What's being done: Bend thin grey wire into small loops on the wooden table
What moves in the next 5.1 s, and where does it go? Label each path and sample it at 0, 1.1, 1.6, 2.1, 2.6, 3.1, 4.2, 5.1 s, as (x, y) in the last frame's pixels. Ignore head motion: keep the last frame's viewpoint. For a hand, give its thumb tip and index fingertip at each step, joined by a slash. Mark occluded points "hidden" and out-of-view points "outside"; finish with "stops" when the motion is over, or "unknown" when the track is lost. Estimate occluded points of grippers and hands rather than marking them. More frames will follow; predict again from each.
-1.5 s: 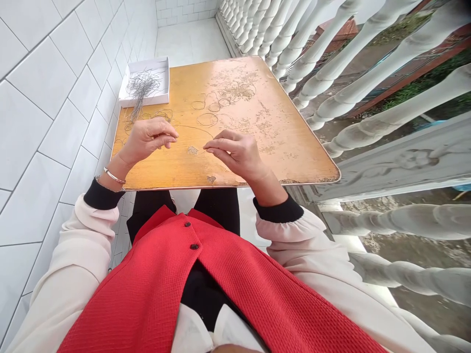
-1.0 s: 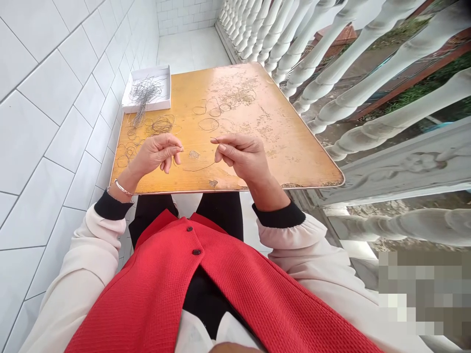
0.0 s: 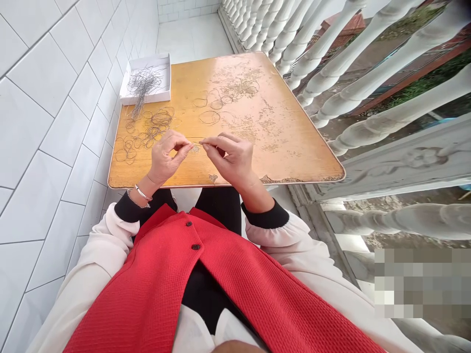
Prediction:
thin grey wire loop: (197, 144) (199, 144) (203, 139) (202, 138) (199, 137) (200, 137) (206, 133) (210, 136)
left hand: (193, 145)/(190, 148) (194, 156)/(191, 157) (192, 142)/(192, 151) (189, 142)/(192, 147) (185, 143)/(191, 145) (197, 155)/(193, 151) (196, 138)/(195, 144) (202, 148)/(204, 151)
right hand: (204, 145)/(198, 147) (201, 158)/(195, 158) (204, 155)/(197, 158) (202, 157)/(195, 160) (200, 157)/(193, 159) (201, 157)/(192, 155) (207, 143)/(209, 150) (205, 146)/(203, 144)

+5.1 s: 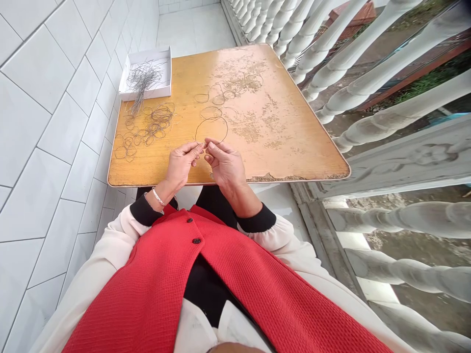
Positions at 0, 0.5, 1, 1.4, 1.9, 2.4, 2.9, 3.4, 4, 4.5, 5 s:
thin grey wire loop: (211, 132) (205, 134) (211, 140) (207, 142) (203, 144) (204, 144) (202, 143) (204, 148) (202, 145) (209, 141) (223, 122)
left hand: (203, 145)/(205, 148) (196, 142)/(197, 143) (203, 149)/(204, 152) (200, 140)/(199, 139) (198, 136)/(200, 133) (198, 136)/(198, 135) (193, 141)/(196, 144) (201, 136)/(199, 140) (199, 134)/(197, 133) (186, 123)/(187, 126) (181, 143)/(182, 142)
right hand: (207, 143)/(204, 141) (214, 134)/(212, 130) (223, 121)/(209, 131) (219, 123)/(205, 138) (211, 135)/(201, 134) (214, 136)/(204, 131) (212, 135)/(205, 132) (207, 138)/(202, 136) (213, 133)/(202, 132) (214, 127)/(214, 134) (231, 118)/(232, 118)

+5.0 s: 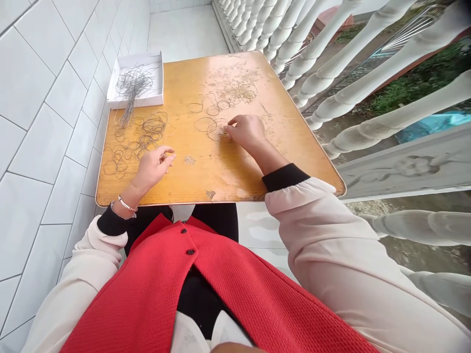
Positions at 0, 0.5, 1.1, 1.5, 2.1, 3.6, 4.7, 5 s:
thin grey wire loop: (216, 131) (217, 133) (199, 143) (193, 150) hidden (196, 130) stops
thin grey wire piece: hidden hidden hidden hidden hidden (177, 138) (180, 142) (184, 147)
left hand: (173, 157)/(175, 156) (166, 163)/(167, 164) (163, 166)/(165, 169) (159, 165)/(162, 167) (162, 167)/(165, 169) (172, 132)/(176, 130) (158, 146)/(164, 147) (161, 152)/(167, 153)
right hand: (224, 128)/(225, 128) (230, 131)/(226, 131) (220, 141)/(216, 145) (191, 139)/(187, 139) (190, 120)/(183, 122) (182, 131)/(186, 140) (218, 151)/(207, 149) unknown

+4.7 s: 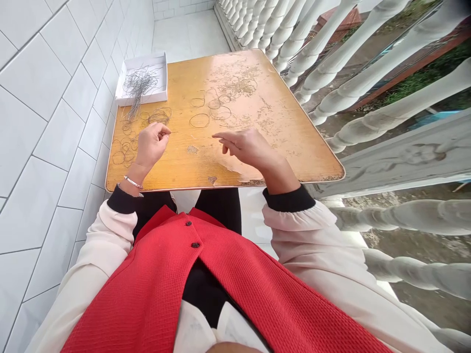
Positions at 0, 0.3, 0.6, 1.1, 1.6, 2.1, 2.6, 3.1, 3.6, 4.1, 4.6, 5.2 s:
thin grey wire piece: (184, 133) (188, 138) (192, 134) (196, 137) (199, 134) (201, 131) (200, 134) (205, 130) (204, 126) (204, 126) (201, 133) (202, 145)
left hand: (164, 137)/(169, 137) (167, 143)/(172, 143) (172, 141)/(177, 140) (179, 148)/(183, 146) (188, 143)/(193, 143) (194, 135)/(201, 135) (193, 139)/(194, 137) (198, 132)/(198, 136) (193, 125)/(194, 131) (193, 116)/(196, 129) (200, 121)/(198, 135) (195, 130)/(195, 135)

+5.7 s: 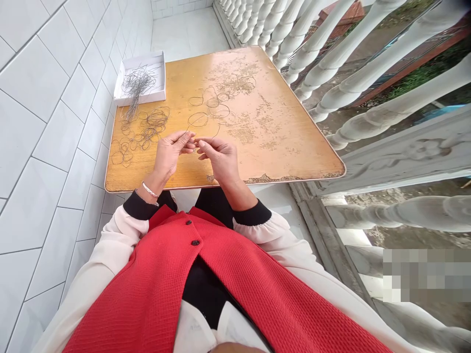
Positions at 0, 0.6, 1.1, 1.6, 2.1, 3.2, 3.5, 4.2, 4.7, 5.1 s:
thin grey wire piece: (199, 139) (196, 149) (196, 147) (195, 148) (195, 137) (196, 131) (196, 129) (195, 128) (195, 129) (198, 132)
left hand: (194, 129)/(195, 136) (193, 136)/(190, 141) (193, 138)/(192, 142) (188, 142)/(190, 140) (187, 149)/(193, 139) (189, 146)/(187, 130) (191, 147)/(190, 131) (189, 143)/(183, 129) (190, 142)/(187, 134) (194, 136)/(199, 136)
right hand: (197, 141)/(194, 142) (196, 141)/(198, 147) (199, 137)/(200, 148) (194, 146)/(198, 150) (199, 134)/(196, 139) (205, 126)/(201, 134) (207, 123)/(201, 133) (208, 126)/(203, 129) (207, 127)/(201, 130) (200, 134)/(195, 137)

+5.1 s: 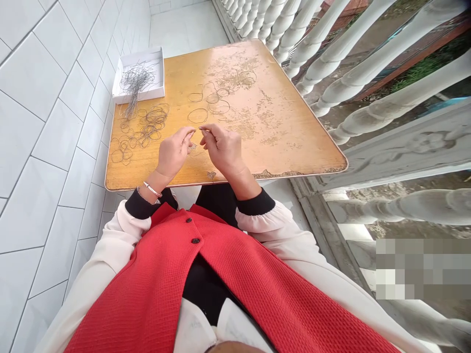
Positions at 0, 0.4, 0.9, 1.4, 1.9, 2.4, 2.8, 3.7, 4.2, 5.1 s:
thin grey wire piece: (198, 128) (199, 130) (198, 132) (196, 132) (200, 148) (196, 145) (199, 147) (199, 145) (220, 124) (225, 140)
left hand: (194, 132)/(199, 133) (194, 132)/(200, 135) (192, 132)/(195, 131) (193, 125)/(197, 133) (191, 139)/(191, 145) (185, 132)/(185, 137) (183, 129)/(183, 138) (192, 129)/(189, 133) (211, 118)/(211, 116) (213, 151)/(219, 140)
right hand: (201, 130)/(195, 133) (203, 128)/(198, 133) (204, 131)/(200, 130) (200, 129)/(195, 136) (203, 132)/(203, 137) (206, 129)/(204, 137) (208, 128)/(207, 137) (209, 125)/(208, 132) (225, 113)/(230, 117) (234, 138)/(228, 139)

